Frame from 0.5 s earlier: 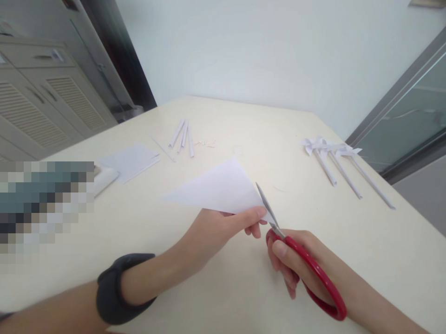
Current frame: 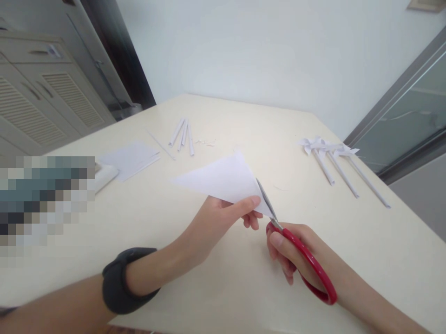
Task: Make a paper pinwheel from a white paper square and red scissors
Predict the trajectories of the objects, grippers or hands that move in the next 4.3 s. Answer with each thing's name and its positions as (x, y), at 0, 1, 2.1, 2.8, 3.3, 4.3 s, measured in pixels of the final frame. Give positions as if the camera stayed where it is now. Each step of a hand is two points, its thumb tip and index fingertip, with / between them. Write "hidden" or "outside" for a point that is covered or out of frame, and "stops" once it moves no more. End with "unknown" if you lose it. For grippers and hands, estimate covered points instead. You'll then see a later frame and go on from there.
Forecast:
folded white paper triangle: (229, 181) (221, 188) (251, 222) (259, 237) (252, 216) (252, 220)
red-handled scissors: (286, 232) (287, 240) (298, 211) (303, 211) (299, 212) (298, 214)
left hand: (259, 196)/(259, 215) (256, 202)/(252, 226) (279, 244)/(275, 258) (273, 226)/(286, 223) (255, 185)/(261, 202) (240, 176)/(247, 189)
right hand: (265, 234)/(277, 260) (264, 242)/(277, 268) (278, 219)/(284, 232) stops

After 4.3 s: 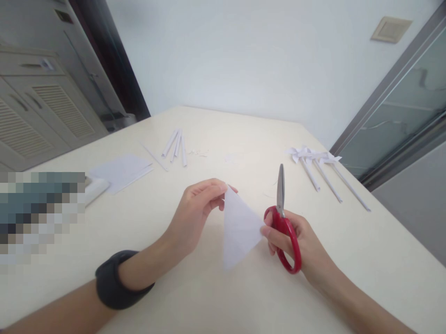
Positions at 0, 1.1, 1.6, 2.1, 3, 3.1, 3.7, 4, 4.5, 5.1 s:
folded white paper triangle: (240, 228) (233, 208) (231, 208) (232, 209) (232, 210) (231, 211) (231, 214) (231, 216) (234, 221) (234, 225)
red-handled scissors: (282, 221) (276, 226) (272, 233) stops
left hand: (228, 187)/(234, 199) (248, 209)/(250, 206) (243, 210)/(247, 197) (240, 209)/(245, 197) (245, 208)/(247, 200) (244, 208)/(248, 199) (242, 201)/(247, 200) (240, 203)/(246, 199) (245, 206)/(248, 208) (246, 208)/(249, 210)
right hand: (261, 227)/(270, 236) (273, 229)/(274, 253) (261, 238)/(266, 260) (255, 240)/(262, 258) (254, 239)/(265, 263) (254, 240)/(265, 264) (253, 241)/(269, 263) (255, 238)/(271, 264) (255, 236)/(274, 263) (255, 240)/(272, 268)

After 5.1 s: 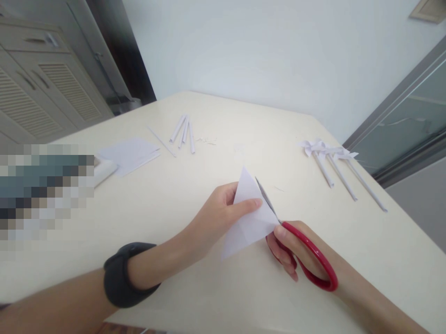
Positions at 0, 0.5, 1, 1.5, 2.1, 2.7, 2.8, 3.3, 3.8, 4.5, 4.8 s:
folded white paper triangle: (249, 215) (250, 213) (251, 223) (251, 224) (251, 226) (252, 226) (253, 225) (253, 226) (257, 224) (257, 230) (257, 230)
left hand: (264, 198)/(265, 201) (262, 192)/(267, 190) (264, 196)/(267, 197) (265, 197)/(267, 200) (266, 198)/(272, 197) (260, 188)/(260, 200) (260, 188)/(260, 201) (260, 189)/(260, 202) (256, 181)/(248, 199) (257, 188)/(249, 203) (257, 188)/(248, 203)
right hand: (271, 233)/(288, 263) (266, 228)/(286, 258) (271, 229)/(294, 261) (269, 229)/(290, 262) (271, 228)/(290, 265) (272, 228)/(294, 268) (271, 229)/(296, 269) (268, 232)/(295, 268) (274, 230)/(303, 270) (272, 233)/(304, 273) (270, 232)/(300, 268)

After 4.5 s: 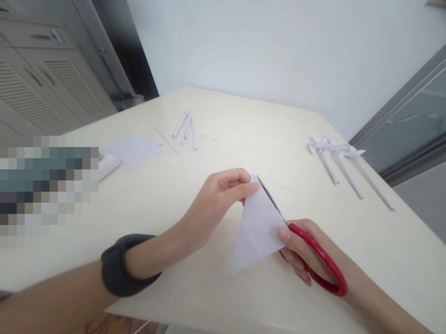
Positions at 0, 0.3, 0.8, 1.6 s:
right hand: (275, 230)/(307, 272) (272, 230)/(303, 267) (269, 228)/(298, 262) (271, 231)/(302, 271)

